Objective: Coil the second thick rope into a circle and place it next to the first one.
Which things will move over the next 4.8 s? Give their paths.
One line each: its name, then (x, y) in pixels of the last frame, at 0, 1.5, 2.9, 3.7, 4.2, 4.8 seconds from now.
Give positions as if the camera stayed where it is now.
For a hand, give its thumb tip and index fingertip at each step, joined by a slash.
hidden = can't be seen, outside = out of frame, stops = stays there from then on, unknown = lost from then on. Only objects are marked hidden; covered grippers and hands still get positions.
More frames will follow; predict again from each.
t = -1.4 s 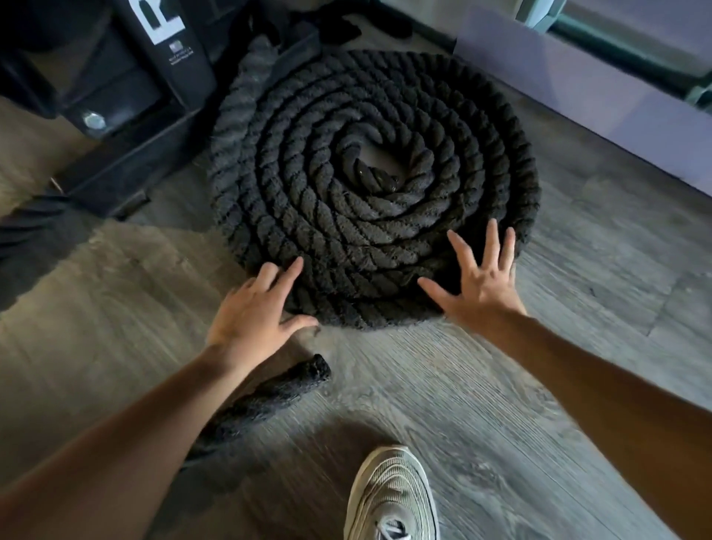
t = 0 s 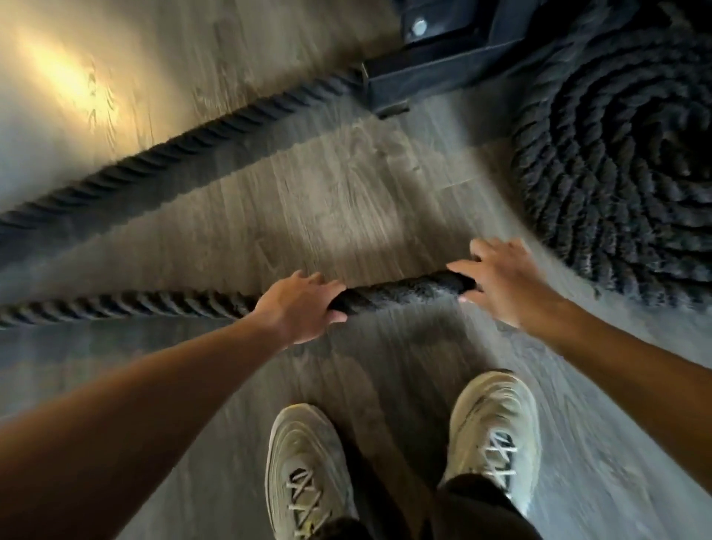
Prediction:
thick black rope: (373, 296) (394, 390) (333, 329) (336, 325) (338, 298) (358, 314)
left hand: (346, 316)/(342, 289) (301, 332)/(299, 320) (374, 330)/(327, 331) (276, 332)/(316, 315) (306, 325)/(312, 291) (371, 366)/(360, 332)
right hand: (462, 296)/(456, 265) (375, 268)/(320, 267) (375, 320)/(367, 292) (357, 324)/(362, 317) (371, 260)/(386, 231) (370, 305)/(417, 248)

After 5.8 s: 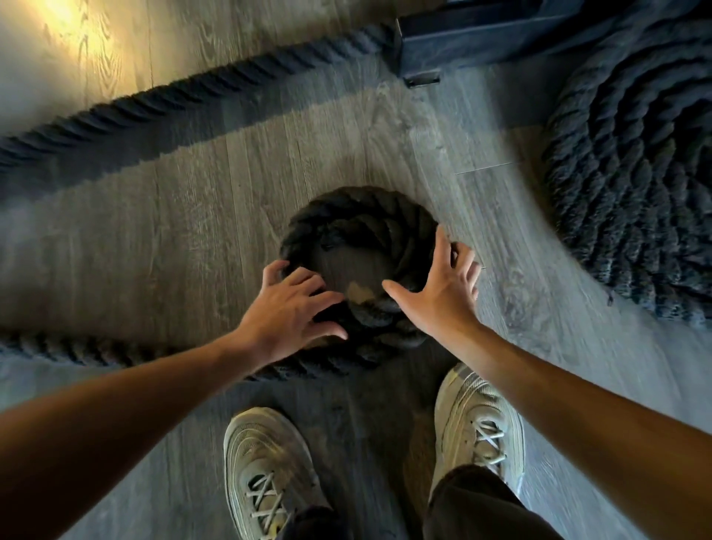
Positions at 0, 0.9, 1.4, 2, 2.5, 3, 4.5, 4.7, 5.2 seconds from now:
thick black rope: (362, 281) (372, 308) (369, 306) (365, 277) (361, 265) (356, 258) (335, 248) (342, 251) (344, 248)
left hand: (345, 332)/(338, 300) (339, 263)/(321, 222) (340, 263)/(313, 219) (290, 268)/(275, 256) (285, 269)/(268, 223) (274, 263)/(267, 260) (269, 286)/(214, 241) (293, 299)/(251, 266) (269, 262)/(230, 232)
right hand: (385, 283)/(443, 227) (388, 273)/(356, 202) (394, 311)/(454, 251) (420, 247)/(457, 226) (431, 257)/(455, 232) (431, 251)/(458, 241) (417, 234)/(433, 215) (424, 209)/(439, 197) (420, 276)/(457, 245)

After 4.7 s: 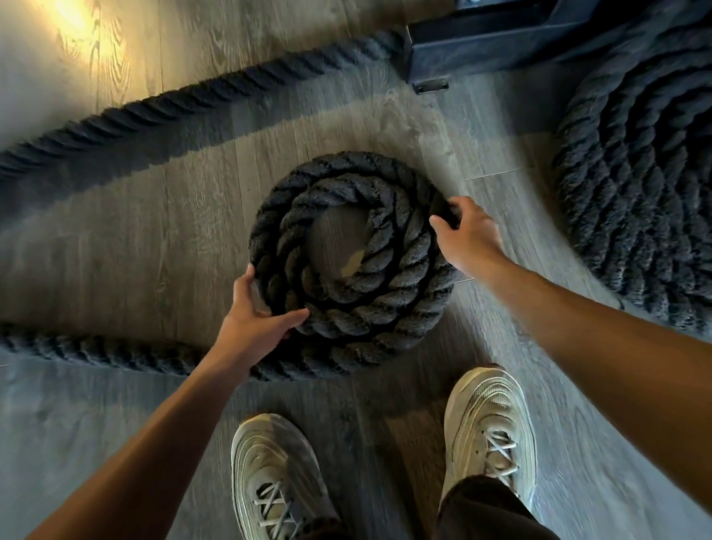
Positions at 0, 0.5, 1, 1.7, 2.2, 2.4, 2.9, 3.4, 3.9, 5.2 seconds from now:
left hand: (302, 305)/(260, 271) (278, 267)/(240, 236) (311, 315)/(253, 273) (281, 288)/(226, 243) (268, 257)/(244, 258) (272, 268)/(226, 238) (253, 264)/(235, 276) (270, 282)/(220, 247) (250, 257)/(226, 256) (261, 257)/(235, 230)
right hand: (434, 215)/(448, 203) (430, 282)/(467, 252) (439, 231)/(458, 217) (436, 234)/(458, 191) (431, 287)/(467, 248) (436, 262)/(462, 222) (435, 261)/(464, 227) (442, 234)/(461, 202) (441, 284)/(476, 255) (453, 271)/(484, 244)

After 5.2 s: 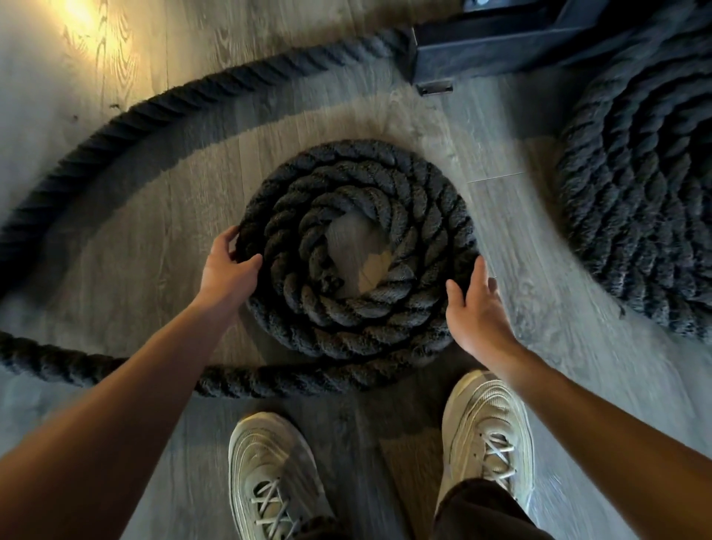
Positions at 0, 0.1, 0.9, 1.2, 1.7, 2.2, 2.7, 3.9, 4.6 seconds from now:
thick black rope: (356, 256) (350, 254) (352, 262) (342, 257) (347, 262) (341, 254) (347, 257) (347, 250) (350, 252)
left hand: (261, 256)/(236, 228) (261, 269)/(227, 238) (247, 247)/(227, 224) (251, 284)/(210, 258) (237, 259)/(212, 249) (248, 289)/(210, 256) (234, 255)/(202, 239) (239, 255)/(214, 233) (247, 259)/(216, 242)
right hand: (453, 273)/(484, 247) (453, 250)/(478, 223) (450, 287)/(486, 260) (444, 229)/(462, 199) (450, 285)/(483, 259) (453, 237)/(474, 214) (452, 278)/(483, 256) (456, 272)/(493, 253) (456, 280)/(493, 256)

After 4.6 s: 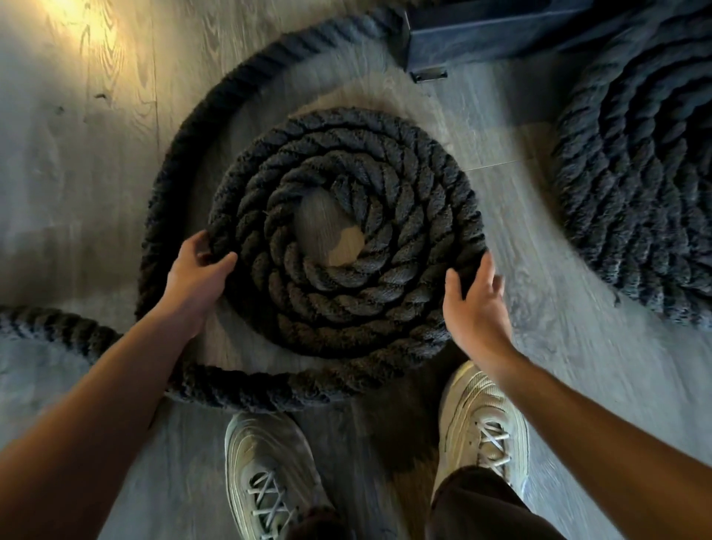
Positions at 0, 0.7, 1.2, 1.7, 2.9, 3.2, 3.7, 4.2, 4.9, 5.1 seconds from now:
thick black rope: (345, 243) (341, 246) (344, 242) (344, 246) (351, 234) (344, 227) (347, 221) (352, 215) (355, 210) (359, 204)
left hand: (240, 251)/(209, 234) (266, 295)/(212, 283) (245, 277)/(206, 246) (267, 306)/(239, 280) (242, 257)/(219, 259) (244, 265)/(218, 227) (252, 268)/(214, 266) (280, 281)/(215, 254) (249, 242)/(211, 212) (270, 261)/(216, 216)
right hand: (451, 270)/(489, 245) (461, 213)/(486, 200) (461, 264)/(496, 238) (472, 221)/(497, 196) (439, 276)/(484, 253) (440, 252)/(473, 226) (441, 232)/(473, 207) (443, 236)/(465, 196) (408, 282)/(442, 248) (430, 256)/(453, 220)

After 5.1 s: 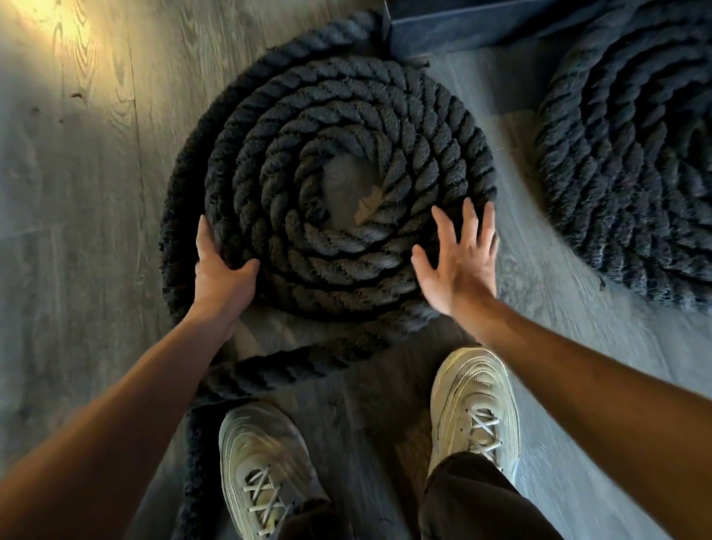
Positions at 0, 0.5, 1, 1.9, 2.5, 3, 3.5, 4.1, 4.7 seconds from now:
thick black rope: (345, 198) (346, 212) (347, 208) (344, 203) (341, 211) (327, 223) (327, 224) (320, 227) (330, 219)
left hand: (258, 258)/(200, 214) (266, 269)/(219, 260) (272, 284)/(199, 244) (265, 275)/(203, 238) (225, 241)/(182, 220) (290, 332)/(209, 310) (211, 253)/(177, 230) (253, 306)/(212, 290) (338, 264)/(315, 245)
right hand: (417, 248)/(439, 210) (431, 246)/(458, 214) (442, 225)/(454, 192) (430, 236)/(450, 202) (409, 285)/(447, 249) (431, 198)/(442, 164) (404, 284)/(439, 246) (429, 232)/(450, 199) (422, 251)/(453, 211)

